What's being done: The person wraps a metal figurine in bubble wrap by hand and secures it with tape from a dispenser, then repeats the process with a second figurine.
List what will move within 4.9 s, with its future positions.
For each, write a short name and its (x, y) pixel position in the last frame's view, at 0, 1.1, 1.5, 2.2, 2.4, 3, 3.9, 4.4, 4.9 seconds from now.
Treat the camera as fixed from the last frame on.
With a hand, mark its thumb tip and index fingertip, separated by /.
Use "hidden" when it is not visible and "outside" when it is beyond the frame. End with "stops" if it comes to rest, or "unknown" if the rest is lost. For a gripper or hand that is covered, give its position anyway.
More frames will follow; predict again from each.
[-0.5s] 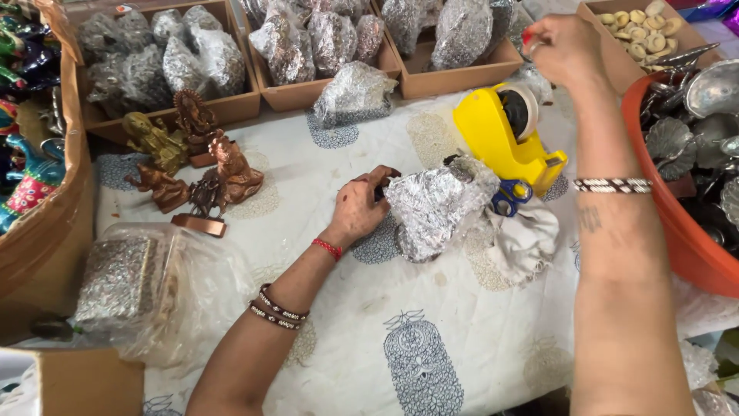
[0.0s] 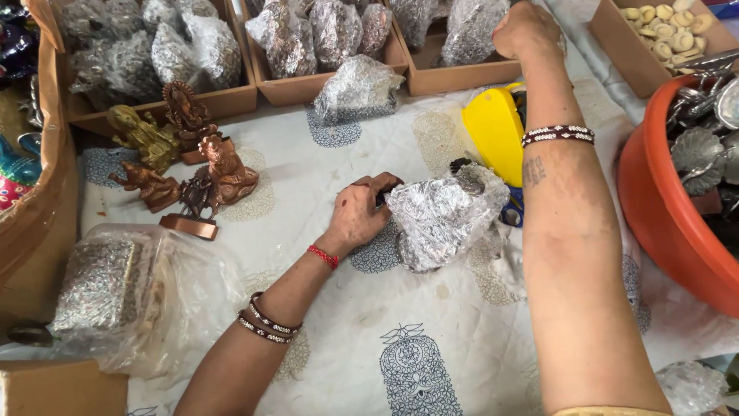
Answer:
metal figurine in bubble wrap: (443, 217) (443, 217) (443, 217) (443, 217) (443, 217) (433, 217) (419, 218) stops
left hand: (386, 209)/(397, 184) (382, 207)/(394, 184) (383, 207)/(396, 183) (384, 207)/(394, 185) (382, 206)/(394, 185) (383, 209)/(394, 185) (404, 191)/(401, 169) (406, 190)/(402, 181) (405, 192)/(402, 163)

